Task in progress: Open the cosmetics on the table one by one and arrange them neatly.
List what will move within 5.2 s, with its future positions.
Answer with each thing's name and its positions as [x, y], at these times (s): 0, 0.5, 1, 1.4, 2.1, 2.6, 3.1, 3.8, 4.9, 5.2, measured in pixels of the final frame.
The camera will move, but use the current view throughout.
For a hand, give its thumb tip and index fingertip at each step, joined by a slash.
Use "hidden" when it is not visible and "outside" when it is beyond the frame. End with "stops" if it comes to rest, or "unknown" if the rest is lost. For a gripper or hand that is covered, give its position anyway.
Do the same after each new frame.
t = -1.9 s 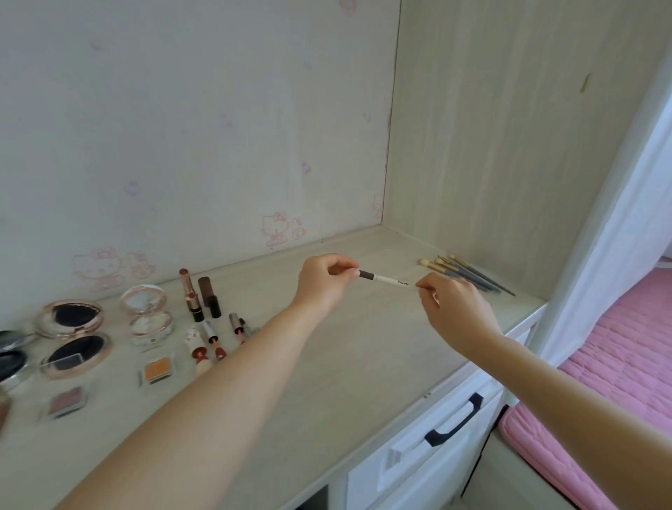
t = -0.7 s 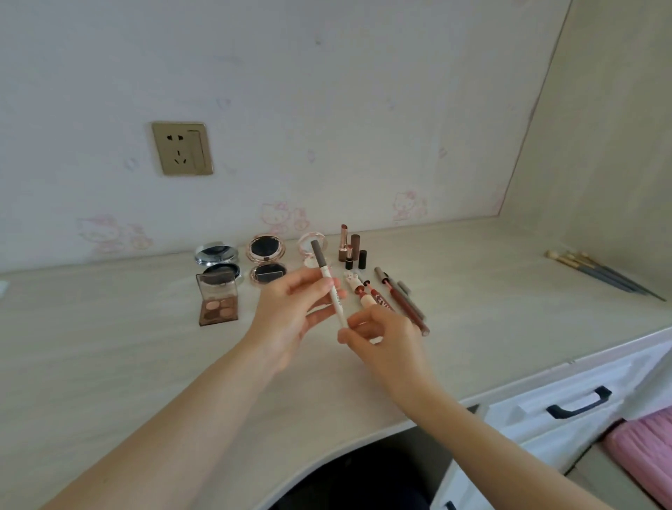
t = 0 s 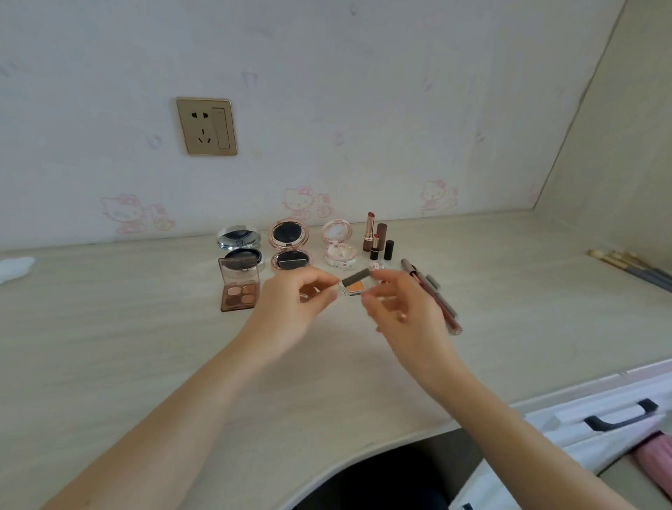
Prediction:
white eyeliner pen: [332, 287] [336, 307] [344, 325] [338, 325] [334, 322] [330, 308] [365, 283] [471, 296] [477, 315] [452, 281]
dark gray eyeliner cap: [356, 278] [359, 304] [365, 322] [361, 323] [364, 320] [391, 301] [438, 289] [492, 284] [483, 293] [482, 292]
left hand: [338, 290]/[344, 285] [344, 309]/[349, 303] [357, 322]/[344, 324] [360, 328]/[327, 332] [364, 340]/[314, 334] [319, 312]/[331, 307] [363, 301]/[379, 303] [501, 334]/[488, 277] [493, 312]/[477, 305] [488, 308]/[473, 305]
right hand: [364, 296]/[367, 275] [366, 302]/[359, 298] [367, 324]/[368, 318] [362, 322]/[362, 317] [371, 317]/[369, 313] [393, 307]/[391, 292] [440, 300]/[438, 290] [491, 294]/[487, 280] [494, 299]/[478, 287] [492, 294]/[476, 284]

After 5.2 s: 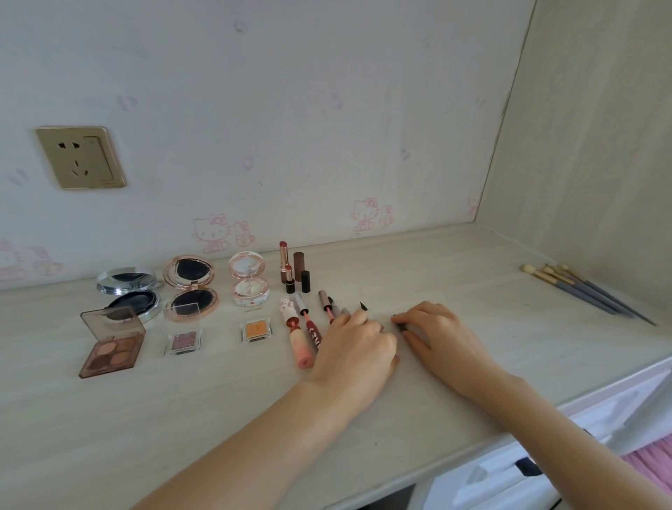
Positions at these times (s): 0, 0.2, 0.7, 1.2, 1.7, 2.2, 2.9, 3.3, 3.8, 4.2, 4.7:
white eyeliner pen: [368, 314] [357, 308] [350, 306] [362, 317] stops
dark gray eyeliner cap: [401, 325] [385, 319] [367, 314] stops
bunch of thick gray-and-gold makeup brushes: [569, 288] [569, 288] [569, 288] [569, 288] [569, 288] [569, 288] [559, 280] [561, 277] [547, 302] [540, 276] [530, 271]
bunch of thin gray-and-gold makeup brushes: [598, 291] [598, 291] [598, 291] [598, 291] [598, 291] [600, 288] [598, 298] [585, 299] [582, 299] [575, 301] [550, 297]
left hand: [398, 348]/[386, 343] [390, 346]/[376, 339] [374, 333]/[364, 327] [402, 325]/[399, 311] [501, 312]/[501, 304] [545, 277]/[536, 278] [552, 272]/[535, 269] [560, 270]/[536, 270] [557, 281]/[539, 271] [538, 275]/[525, 271] [520, 267]/[516, 267]
right hand: [408, 328]/[393, 317] [396, 320]/[379, 311] [377, 317]/[366, 307] [433, 326]/[423, 305] [572, 328]/[560, 309] [628, 286]/[619, 280] [607, 293]/[604, 293] [588, 300]/[595, 305] [602, 295]/[586, 284] [589, 295]/[571, 292] [564, 289]/[552, 285]

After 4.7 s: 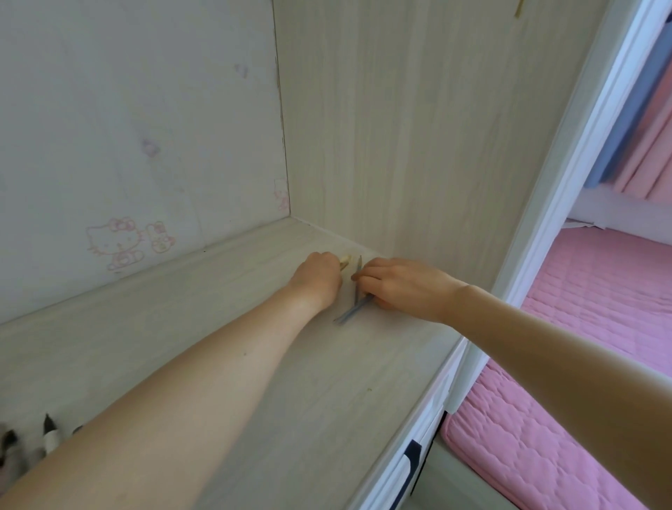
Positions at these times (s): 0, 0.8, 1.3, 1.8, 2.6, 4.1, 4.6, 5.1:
bunch of thick gray-and-gold makeup brushes: [338, 270] [266, 289] [236, 294] outside hidden hidden hidden hidden
bunch of thin gray-and-gold makeup brushes: [360, 298] [338, 286] [343, 262] [172, 343] outside outside outside hidden
left hand: [328, 269]/[326, 267] [276, 269]/[278, 275] [247, 271]/[258, 271] outside/[11, 369] unknown
right hand: [369, 286]/[360, 282] [365, 280]/[348, 273] [344, 260]/[326, 260] [171, 338]/[121, 344] unknown

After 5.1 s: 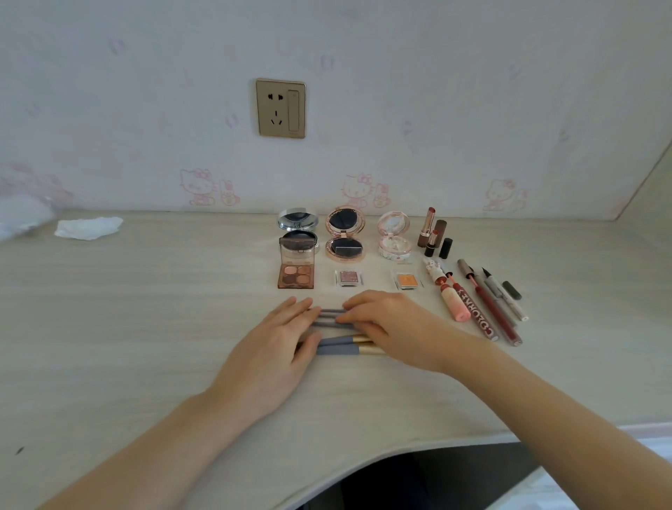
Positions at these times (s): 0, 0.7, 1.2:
bunch of thin gray-and-gold makeup brushes: [336, 319] [352, 322] [353, 321]
left hand: [319, 328]/[322, 295] [335, 341]/[333, 295] [330, 338]/[333, 296]
right hand: [355, 317]/[334, 316] [358, 343]/[377, 291] [361, 337]/[371, 292]

